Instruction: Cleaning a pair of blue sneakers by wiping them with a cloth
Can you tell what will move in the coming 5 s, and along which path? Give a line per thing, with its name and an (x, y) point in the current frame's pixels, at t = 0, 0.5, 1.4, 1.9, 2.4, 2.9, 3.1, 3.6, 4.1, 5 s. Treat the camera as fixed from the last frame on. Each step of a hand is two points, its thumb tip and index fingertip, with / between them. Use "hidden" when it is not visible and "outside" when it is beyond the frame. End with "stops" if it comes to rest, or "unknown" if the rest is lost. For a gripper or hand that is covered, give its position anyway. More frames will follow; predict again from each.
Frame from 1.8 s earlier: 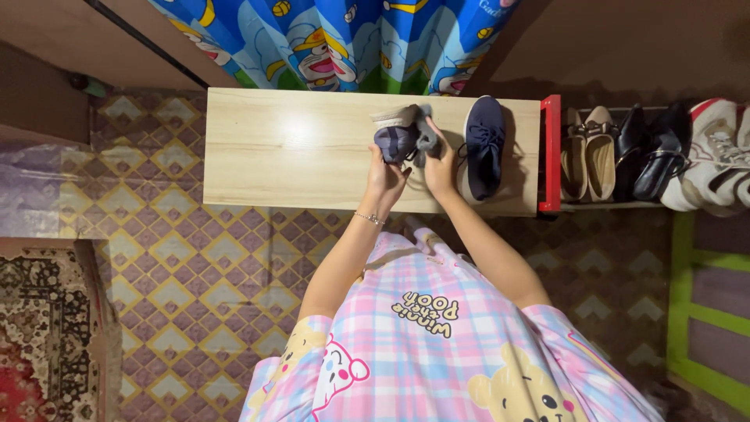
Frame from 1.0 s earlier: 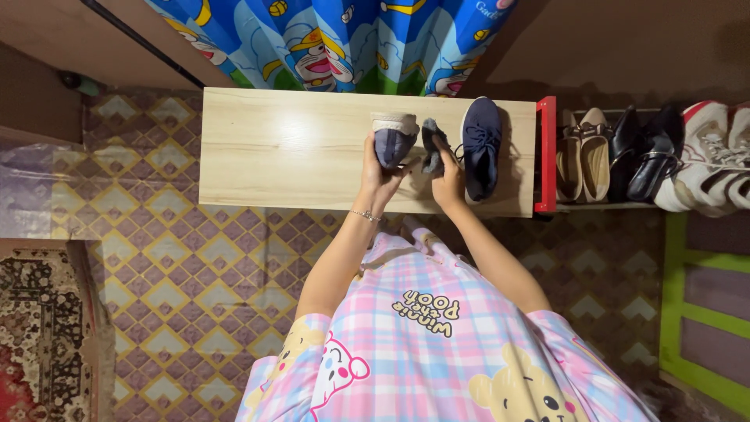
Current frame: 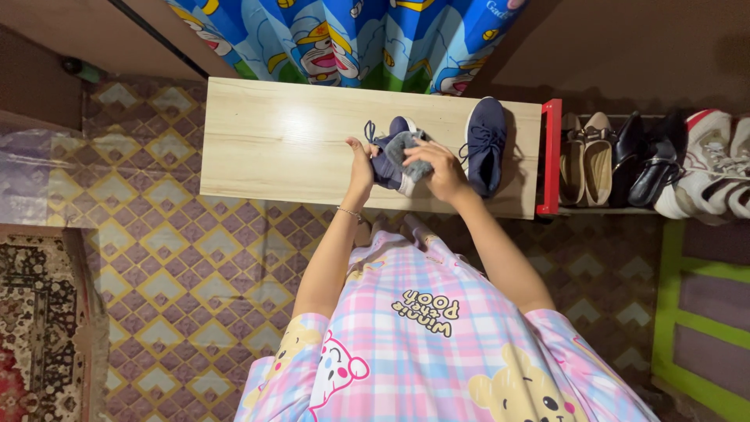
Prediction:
navy blue sneaker: (393, 158) (387, 154) (379, 169) (380, 168) (372, 138) (373, 130) (369, 133) (385, 151) (383, 159) (386, 161)
gray cleaning cloth: (407, 152) (397, 162) (402, 155) (405, 134) (426, 138) (394, 109) (382, 113) (417, 128) (403, 131) (404, 132)
left hand: (348, 138)/(376, 155) (341, 136)/(369, 156) (362, 143)/(369, 163) (364, 142)/(372, 158) (329, 129)/(365, 129) (348, 133)/(374, 122) (347, 135)/(372, 124) (353, 163)/(371, 157) (362, 173)/(375, 178) (366, 177)/(376, 182)
right hand: (423, 166)/(404, 165) (392, 182)/(392, 177) (413, 168)/(399, 162) (425, 141)/(403, 132) (433, 145)/(424, 130) (398, 127)/(392, 99) (389, 134)/(372, 118) (428, 152)/(419, 120) (419, 149)/(394, 137) (419, 151)/(397, 143)

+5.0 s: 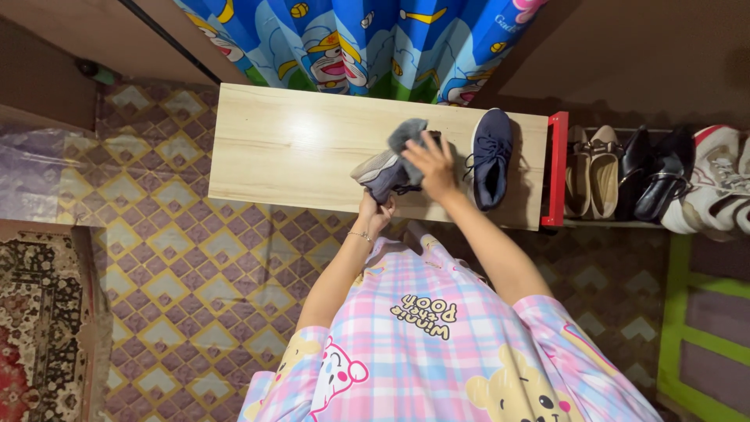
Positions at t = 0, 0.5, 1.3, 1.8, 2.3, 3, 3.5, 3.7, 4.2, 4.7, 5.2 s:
navy blue sneaker: (390, 168) (409, 164) (404, 177) (404, 175) (407, 173) (406, 177) (408, 179) (404, 179) (414, 181) stops
gray cleaning cloth: (408, 141) (459, 142) (447, 149) (439, 155) (442, 149) (440, 152) (441, 153) (419, 165) (445, 154) (402, 169) (452, 155)
left hand: (370, 183)/(379, 188) (367, 161)/(377, 164) (388, 205)/(384, 192) (385, 182)/(383, 183) (405, 179)/(396, 182) (403, 190)/(399, 191) (398, 176)/(406, 182) (398, 177)/(403, 182) (402, 182)/(403, 189) (401, 182)/(406, 187) (401, 182)/(401, 188)
right hand: (422, 160)/(401, 151) (469, 155)/(461, 133) (458, 164)/(447, 141) (454, 172)/(438, 149) (453, 168)/(438, 143) (449, 176)/(437, 148) (443, 178)/(437, 149) (421, 187)/(403, 164) (452, 168)/(440, 157) (406, 191)/(382, 172) (461, 181)/(448, 165)

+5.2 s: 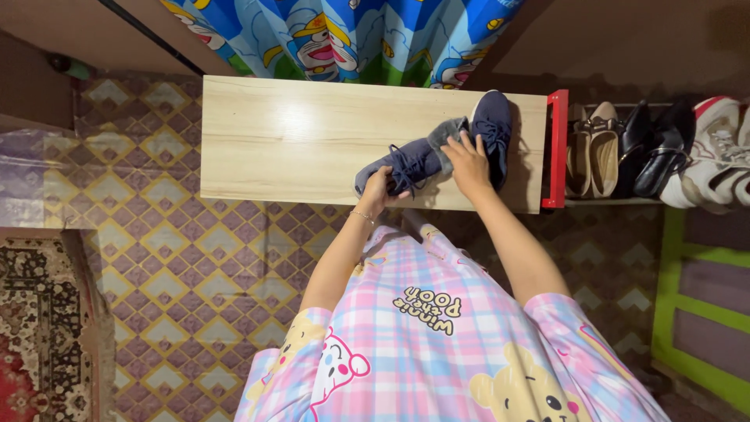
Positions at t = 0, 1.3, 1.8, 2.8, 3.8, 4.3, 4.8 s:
navy blue sneaker: (407, 165) (402, 159) (399, 161) (389, 163) (388, 165) (387, 165) (393, 156)
gray cleaning cloth: (446, 137) (444, 137) (422, 157) (427, 133) (430, 143) (417, 142) (458, 143)
left hand: (395, 166)/(395, 173) (388, 165)/(389, 171) (389, 165)/(390, 171) (390, 177)/(388, 179) (392, 182)/(390, 191) (390, 180)/(389, 188) (384, 165)/(384, 175)
right hand: (456, 163)/(443, 147) (446, 165)/(438, 136) (428, 177)/(410, 167) (425, 160)/(405, 132) (421, 171)/(403, 140) (433, 170)/(408, 154) (465, 159)/(460, 129)

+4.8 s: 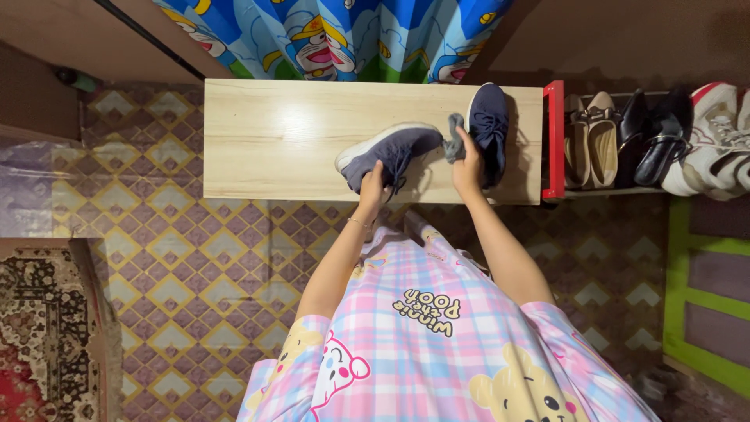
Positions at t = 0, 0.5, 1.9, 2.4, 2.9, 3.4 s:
gray cleaning cloth: (455, 138) (426, 140) (400, 169) (451, 143) (449, 142) (465, 126)
left hand: (382, 162)/(383, 173) (387, 158)/(389, 167) (381, 160)/(387, 168) (385, 157)/(386, 167) (374, 179)/(371, 158) (383, 157)/(367, 169)
right hand: (462, 154)/(456, 125) (432, 161)/(425, 135) (416, 183)/(401, 164) (455, 156)/(460, 136) (454, 157)/(465, 126) (468, 134)/(476, 132)

